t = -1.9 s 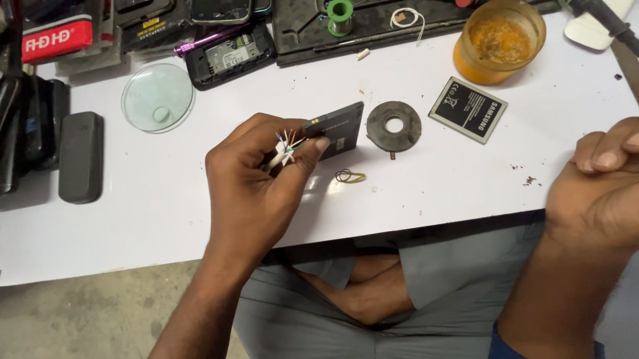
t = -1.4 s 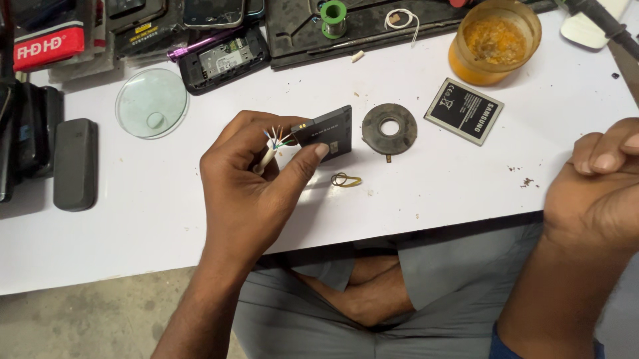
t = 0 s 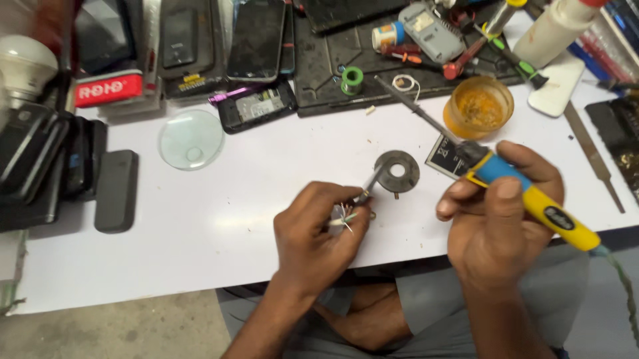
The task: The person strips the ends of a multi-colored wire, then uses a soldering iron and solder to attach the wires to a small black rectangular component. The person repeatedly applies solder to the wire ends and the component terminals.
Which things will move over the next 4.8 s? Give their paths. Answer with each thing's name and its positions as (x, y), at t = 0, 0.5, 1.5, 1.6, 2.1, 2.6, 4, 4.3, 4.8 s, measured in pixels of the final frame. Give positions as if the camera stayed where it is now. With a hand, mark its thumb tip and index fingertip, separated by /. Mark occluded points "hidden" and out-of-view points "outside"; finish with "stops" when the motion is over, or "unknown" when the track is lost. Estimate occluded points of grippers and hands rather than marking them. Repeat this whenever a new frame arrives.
white cable with multi-colored wires: (341, 219) (346, 220) (345, 196) (349, 196) (357, 194) (335, 184) (358, 229) (337, 235) (298, 51)
black rectangular phone battery: (371, 183) (374, 186) (381, 187) (383, 188) (388, 189) (384, 190) (384, 171) stops
yellow and blue soldering iron: (494, 172) (434, 135) (443, 145) (446, 146) (446, 145) (446, 143) (431, 106) (430, 105) (426, 111)
thin rubber band: (371, 214) (371, 214) (371, 214) (371, 214) (371, 214) (371, 214) (383, 244) (367, 245) (341, 153)
left hand: (363, 206)/(358, 194) (370, 205)/(364, 190) (352, 198)/(344, 202) (357, 198)/(349, 202) (369, 201)/(362, 192) (338, 193)/(337, 184) (386, 270)/(373, 243) (358, 258)/(357, 246) (315, 93)/(305, 84)
right hand: (512, 185)/(507, 162) (403, 163)/(424, 121) (409, 182)/(440, 141) (411, 181)/(443, 139) (414, 182)/(444, 140) (414, 179)/(442, 139) (407, 135)/(425, 95) (409, 138)/(428, 94) (406, 138)/(423, 94)

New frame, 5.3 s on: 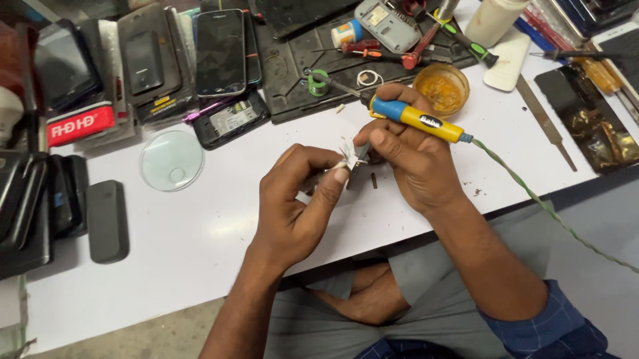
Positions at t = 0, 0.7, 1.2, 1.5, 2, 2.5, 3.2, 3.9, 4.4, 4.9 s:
white cable with multi-colored wires: (347, 162) (326, 182) (339, 180) (327, 173) (325, 163) (336, 167) (328, 166) (332, 154) (336, 156) (338, 157)
black rectangular phone battery: (363, 151) (367, 168) (375, 163) (370, 168) (359, 168) (353, 174) (351, 174) (356, 166) (359, 169) (360, 169)
yellow and blue soldering iron: (387, 108) (413, 120) (424, 121) (429, 133) (414, 140) (454, 134) (468, 141) (479, 152) (493, 155) (526, 158)
left hand: (341, 171)/(340, 166) (341, 178)/(344, 166) (362, 177)/(358, 168) (356, 170)/(352, 162) (350, 170)/(344, 147) (383, 192)/(351, 146) (386, 198)/(327, 146) (389, 194)/(334, 153) (390, 198)/(345, 151) (393, 199)/(347, 155)
right hand: (377, 134)/(383, 91) (393, 148)/(414, 111) (398, 152)/(422, 114) (396, 162)/(426, 120) (382, 179)/(408, 131) (449, 148)/(455, 114) (481, 167)/(472, 129) (494, 172)/(480, 141) (513, 176)/(486, 145) (555, 180)/(511, 152)

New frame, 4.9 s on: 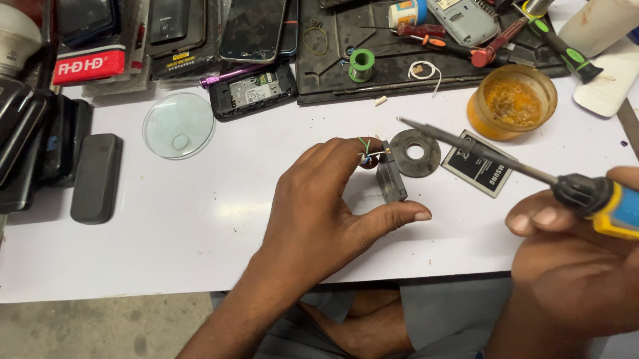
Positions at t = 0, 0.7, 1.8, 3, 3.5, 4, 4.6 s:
yellow and blue soldering iron: (619, 207) (615, 211) (628, 153) (629, 161) (622, 182) (610, 188) (601, 189)
right hand: outside/(595, 195) outside/(586, 201) outside/(618, 169) outside/(604, 182) outside/(599, 191) outside/(597, 192) outside/(590, 194)

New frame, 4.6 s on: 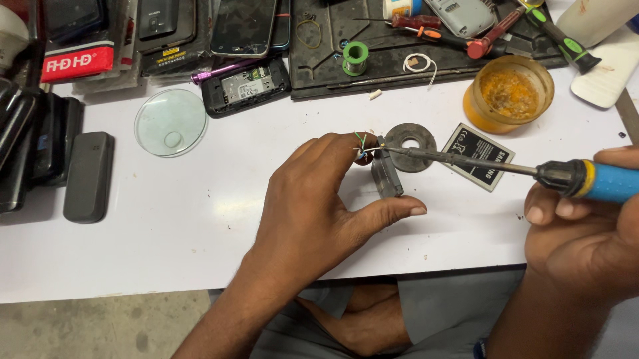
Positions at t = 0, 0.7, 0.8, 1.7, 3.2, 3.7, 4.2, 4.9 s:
yellow and blue soldering iron: (599, 182) (596, 178) (600, 178) (626, 134) (615, 142) (616, 143) (619, 143) (621, 146)
right hand: outside/(588, 187) outside/(588, 186) outside/(593, 186) (629, 162)/(619, 188) (638, 214)/(591, 163) (632, 216)/(594, 176) outside/(597, 176) outside/(598, 176)

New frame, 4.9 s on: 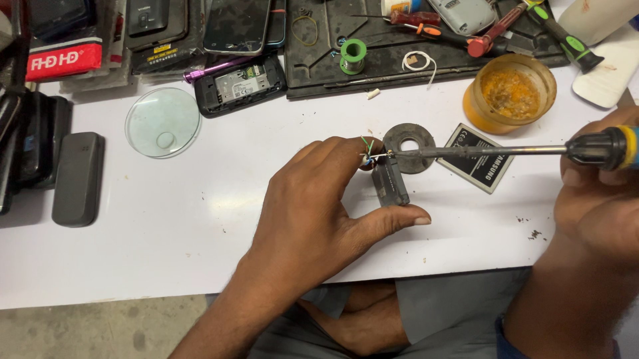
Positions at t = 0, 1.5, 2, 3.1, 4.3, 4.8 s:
right hand: outside/(599, 177) outside/(599, 176) outside/(596, 176) outside/(599, 178) outside/(596, 171) (637, 205)/(594, 175)

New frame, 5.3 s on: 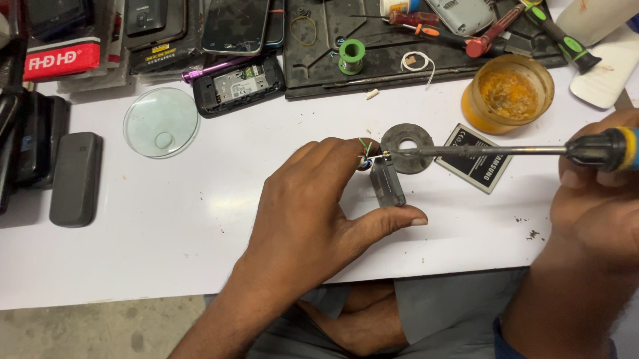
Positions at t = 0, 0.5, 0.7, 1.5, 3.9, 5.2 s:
white cable with multi-colored wires: (365, 160) (368, 160) (367, 159) (361, 162) (297, 212) (310, 249)
black rectangular phone battery: (387, 182) (389, 183) (388, 183) (383, 184) (362, 192) (362, 224)
yellow and blue soldering iron: (622, 149) (626, 129) (622, 132) (619, 139) hidden (558, 112)
left hand: (420, 227)/(372, 158) (421, 227)/(373, 160) (420, 226)/(373, 161) (414, 228)/(370, 162) (321, 207)/(299, 211) (339, 235)/(344, 217)
right hand: (626, 175)/(597, 184) outside/(630, 187) outside/(631, 187) outside/(621, 184) unknown

